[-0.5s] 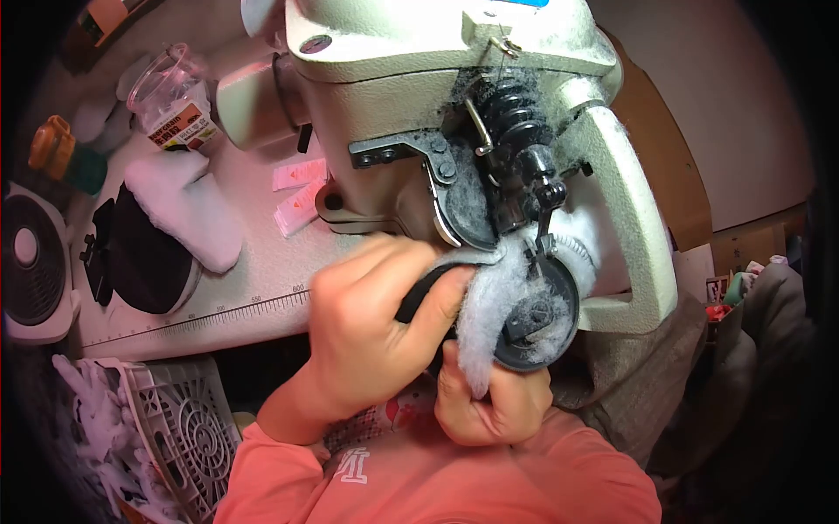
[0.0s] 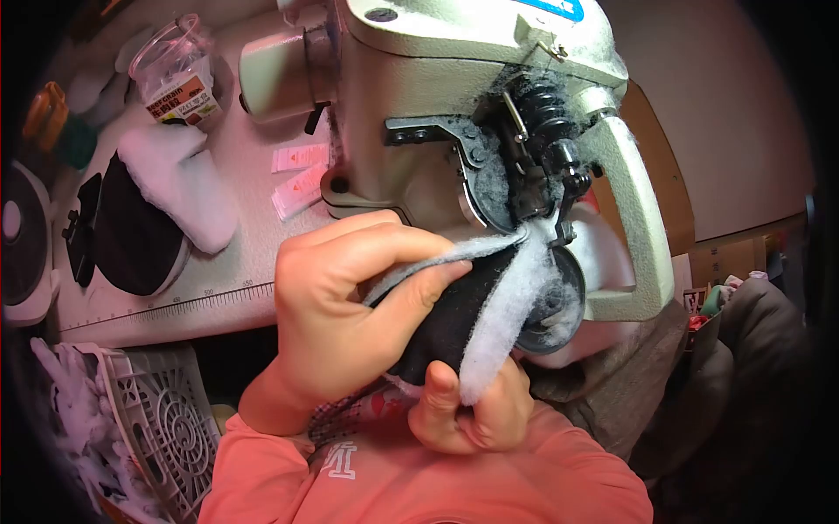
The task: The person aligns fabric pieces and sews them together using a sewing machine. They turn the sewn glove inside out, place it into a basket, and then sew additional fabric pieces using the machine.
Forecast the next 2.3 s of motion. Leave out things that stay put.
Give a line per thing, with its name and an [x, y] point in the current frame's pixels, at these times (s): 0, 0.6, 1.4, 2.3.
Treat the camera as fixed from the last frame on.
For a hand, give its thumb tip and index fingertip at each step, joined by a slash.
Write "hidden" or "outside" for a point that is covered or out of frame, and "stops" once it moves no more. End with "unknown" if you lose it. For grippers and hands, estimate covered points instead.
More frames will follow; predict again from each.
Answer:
black fabric glove piece with white fleece lining: [482, 299] [500, 288] [436, 311] [455, 308]
left hand: [447, 270]/[451, 253] [443, 273]/[476, 248] [430, 285]/[408, 300] [436, 280]/[430, 281]
right hand: [413, 348]/[435, 345] [433, 324]/[442, 327] [469, 382]/[483, 310] [509, 313]/[513, 274]

